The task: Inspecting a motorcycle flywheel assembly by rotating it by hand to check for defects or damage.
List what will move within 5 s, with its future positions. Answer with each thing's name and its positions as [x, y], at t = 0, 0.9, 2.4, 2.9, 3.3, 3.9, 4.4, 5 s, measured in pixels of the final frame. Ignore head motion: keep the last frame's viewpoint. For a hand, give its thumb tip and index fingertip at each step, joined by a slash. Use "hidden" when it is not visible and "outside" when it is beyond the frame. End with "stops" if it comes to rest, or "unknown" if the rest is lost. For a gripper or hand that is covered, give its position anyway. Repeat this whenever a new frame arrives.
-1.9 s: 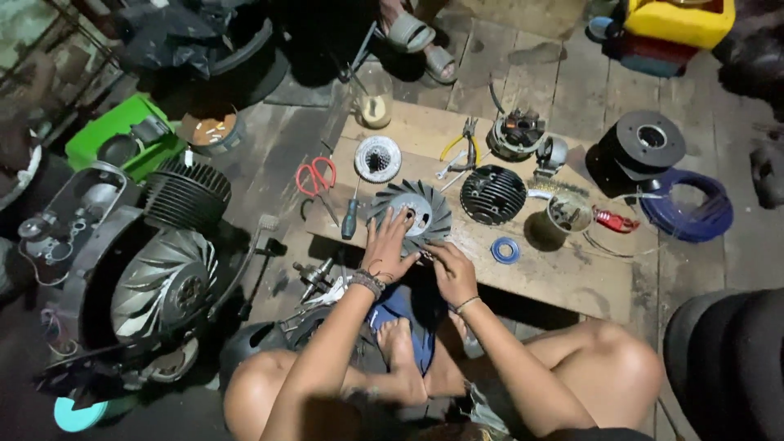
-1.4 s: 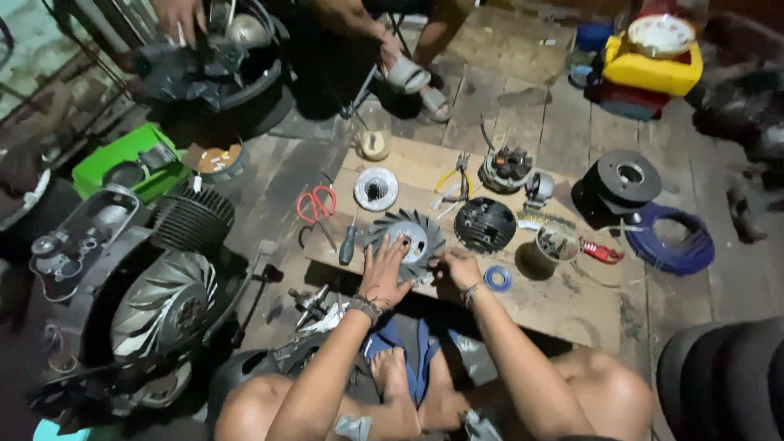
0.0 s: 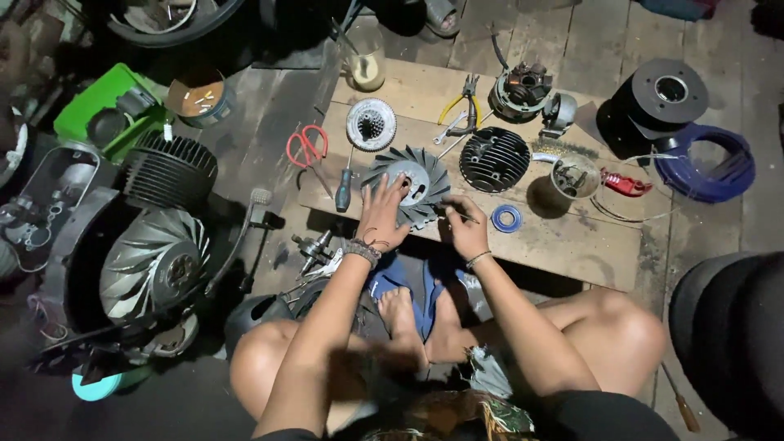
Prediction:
small thin dark tool: [458, 212] [440, 220] [454, 207] [476, 215] [495, 222] [456, 205] [452, 217] [458, 183]
left hand: [408, 225]/[409, 190] [414, 214]/[409, 188] [408, 213]/[408, 190] [407, 212]/[408, 187] [402, 212]/[407, 189] [412, 236]/[412, 206] [410, 237]/[411, 204] [414, 243]/[416, 202]
right hand: [449, 206]/[444, 196] [446, 228]/[431, 218] [450, 205]/[446, 190] [428, 197]/[422, 195] [483, 214]/[477, 206] [446, 202]/[439, 195] [456, 233]/[447, 218] [448, 187]/[445, 176]

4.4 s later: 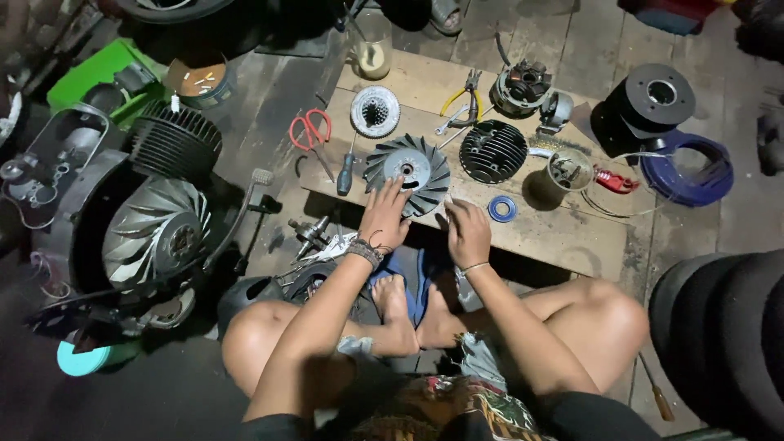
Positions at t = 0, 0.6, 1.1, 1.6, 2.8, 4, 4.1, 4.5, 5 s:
small thin dark tool: [450, 205] [457, 172] [456, 176] [456, 180] [466, 177] [459, 197] [461, 192] [455, 188] [441, 202]
left hand: [408, 222]/[411, 191] [411, 228]/[416, 188] [412, 228]/[416, 188] [407, 224]/[415, 187] [405, 204]/[416, 169] [426, 204]/[415, 171] [425, 206]/[415, 172] [412, 207]/[415, 174] [413, 207]/[414, 171]
right hand: [453, 220]/[445, 205] [447, 176]/[444, 165] [431, 202]/[427, 197] [450, 179]/[445, 169] [461, 172]/[455, 163] [456, 195]/[453, 185] [458, 188]/[453, 176] [444, 187]/[440, 180] [442, 204]/[437, 193]

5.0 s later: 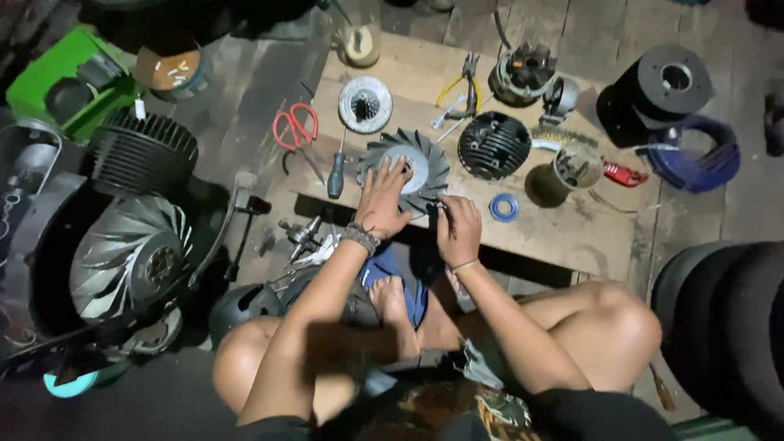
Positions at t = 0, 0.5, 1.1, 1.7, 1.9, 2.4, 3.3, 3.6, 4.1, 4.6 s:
small thin dark tool: [441, 207] [449, 182] [442, 197] [452, 185] [445, 177] [452, 192] [456, 161] [443, 175] [457, 178] [471, 181]
right hand: [442, 209]/[437, 198] [450, 184]/[445, 178] [449, 209]/[446, 197] [447, 187]/[444, 173] [440, 181]/[437, 171] [453, 194]/[449, 188] [454, 166]/[447, 157] [437, 177]/[433, 170] [440, 168]/[444, 159] [462, 179]/[461, 170]

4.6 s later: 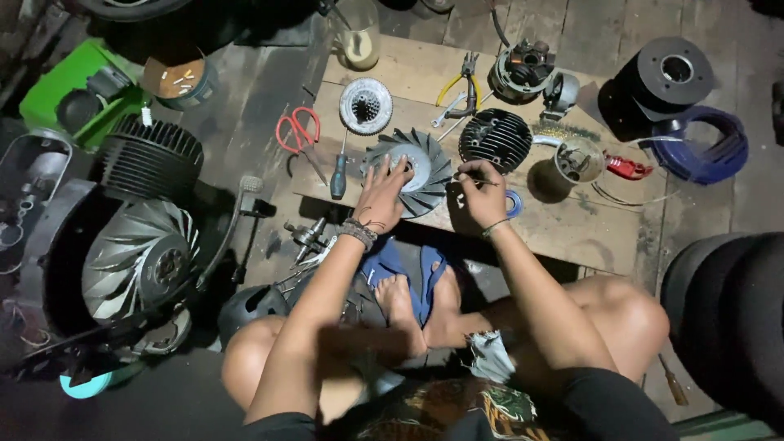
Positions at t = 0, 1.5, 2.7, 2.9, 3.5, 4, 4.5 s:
small thin dark tool: [472, 176] [435, 195] [434, 187] [437, 193] [451, 167] [450, 169] [433, 194]
right hand: [463, 175]/[462, 166] [440, 214]/[429, 196] [436, 199]/[428, 184] [440, 203]/[434, 187] [448, 167]/[447, 165] [447, 171]/[447, 169] [436, 204]/[431, 188]

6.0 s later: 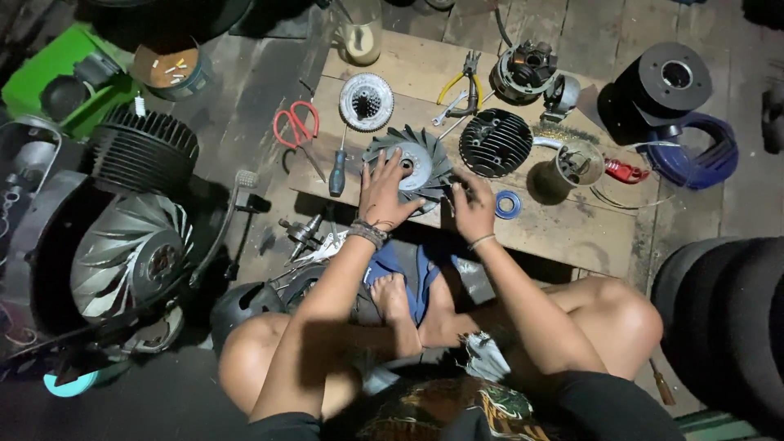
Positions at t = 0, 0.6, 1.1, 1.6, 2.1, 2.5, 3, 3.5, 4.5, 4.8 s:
small thin dark tool: [462, 186] [470, 195] [476, 203] [461, 169] [464, 177] [467, 185] [448, 198] [439, 233] [437, 166] [459, 192]
left hand: [424, 201]/[413, 170] [420, 202]/[412, 174] [422, 200]/[412, 174] [383, 205]/[378, 172] [391, 213]/[383, 185] [408, 218]/[409, 182] [400, 222]/[401, 184] [407, 234]/[404, 193] stops
right hand: [457, 185]/[453, 171] [437, 174]/[431, 168] [467, 197]/[461, 187] [451, 170]/[450, 161] [438, 208]/[434, 200] [460, 178]/[454, 172] [444, 197]/[446, 194] [435, 225]/[425, 220] [434, 158]/[433, 161] [448, 191]/[447, 181]

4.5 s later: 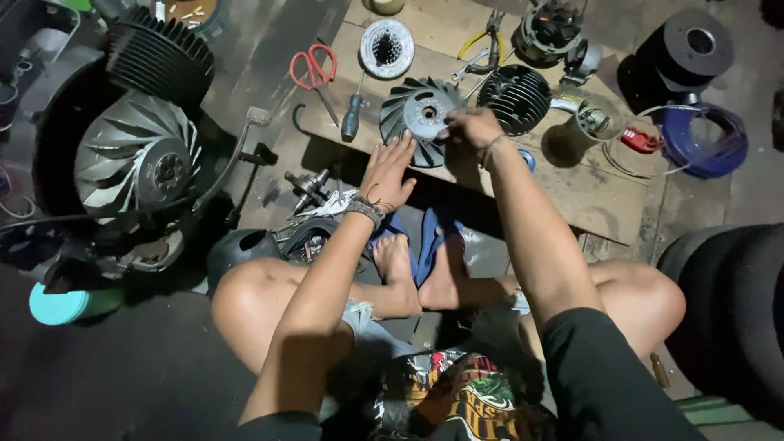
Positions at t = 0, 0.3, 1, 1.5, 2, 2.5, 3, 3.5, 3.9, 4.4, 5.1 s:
small thin dark tool: [450, 123] [472, 145] [459, 131] [450, 121] [462, 149] [440, 156] [457, 119] [466, 145] [475, 169] [465, 162] [454, 110]
left hand: [414, 181]/[414, 140] [414, 181]/[415, 141] [410, 181]/[413, 142] [413, 181]/[413, 140] [416, 180]/[414, 139] [416, 180]/[414, 139] [416, 181]/[416, 139] [441, 161]/[429, 126] [421, 162]/[423, 128] [421, 160]/[410, 116] [418, 162]/[412, 119]
right hand: [448, 114]/[446, 118] [460, 143]/[460, 134] [420, 163]/[415, 159] [452, 114]/[450, 116] [454, 144]/[447, 137] [442, 164]/[434, 149] [456, 111]/[451, 114] [444, 158]/[441, 144] [466, 159]/[457, 150] [456, 151]/[446, 144] [442, 113]/[441, 107]

